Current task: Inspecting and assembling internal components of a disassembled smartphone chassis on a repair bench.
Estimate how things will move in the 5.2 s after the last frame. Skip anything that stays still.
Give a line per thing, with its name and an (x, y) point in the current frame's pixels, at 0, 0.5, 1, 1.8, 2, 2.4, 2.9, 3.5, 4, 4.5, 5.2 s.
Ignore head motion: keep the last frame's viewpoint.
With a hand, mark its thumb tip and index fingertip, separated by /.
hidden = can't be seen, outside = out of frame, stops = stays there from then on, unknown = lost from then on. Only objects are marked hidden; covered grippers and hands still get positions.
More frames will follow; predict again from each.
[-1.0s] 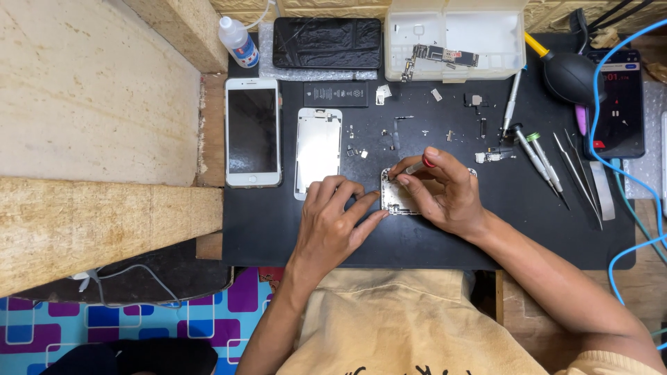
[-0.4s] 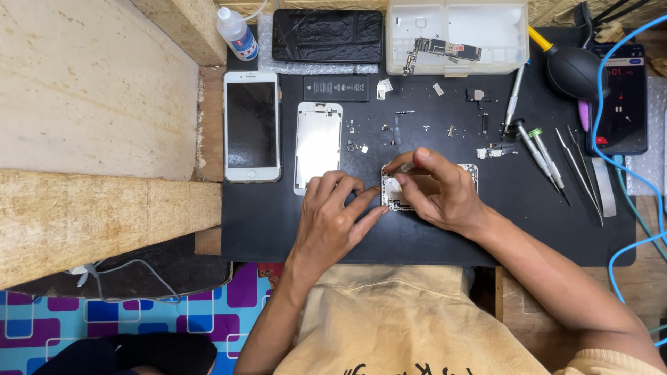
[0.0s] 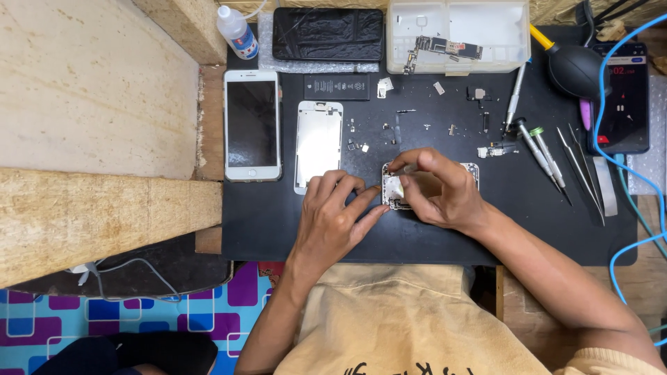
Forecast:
red-capped precision screwdriver: (407, 169) (409, 169) (414, 164) (423, 149) (425, 148) (432, 148) (425, 144) (428, 139) stops
left hand: (385, 206)/(378, 192) (384, 206)/(377, 190) (387, 187)/(383, 172) (391, 184)/(387, 173) (390, 184)/(386, 173) (389, 178)/(390, 176) (366, 172)/(370, 167) (383, 183)/(385, 176) (387, 183)/(387, 175) stops
right hand: (400, 176)/(417, 152) (394, 183)/(418, 154) (399, 172)/(429, 136) (404, 163)/(443, 114) (405, 164)/(444, 114) (411, 164)/(458, 114) (406, 161)/(445, 110) (410, 155)/(454, 102) (407, 156)/(450, 99) (408, 154)/(449, 98) (407, 154)/(453, 95)

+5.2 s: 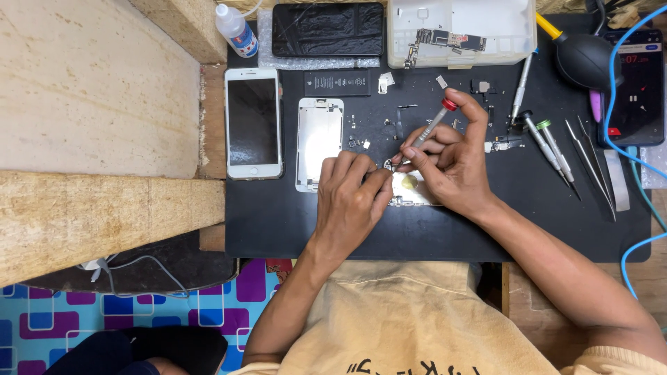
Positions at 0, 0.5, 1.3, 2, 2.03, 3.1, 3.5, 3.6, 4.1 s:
red-capped precision screwdriver: (427, 131) (449, 123) (604, 159) (578, 168) stops
black flex cable: (399, 121) (399, 121) (399, 121) (399, 121) (399, 121) (417, 147) (405, 179) stops
left hand: (387, 175)/(388, 176) (369, 167)/(371, 165) (379, 174)/(382, 168) (376, 174)/(379, 171) (376, 176)/(378, 172) (377, 175)/(379, 171) (377, 175)/(379, 172) (377, 175)/(379, 172) (398, 191)/(394, 185)
right hand: (408, 150)/(454, 89) (426, 137)/(490, 77) (597, 163)/(602, 144) (451, 141)/(452, 137) (439, 136)/(440, 133) (429, 136)/(433, 135) (417, 164)/(424, 162) stops

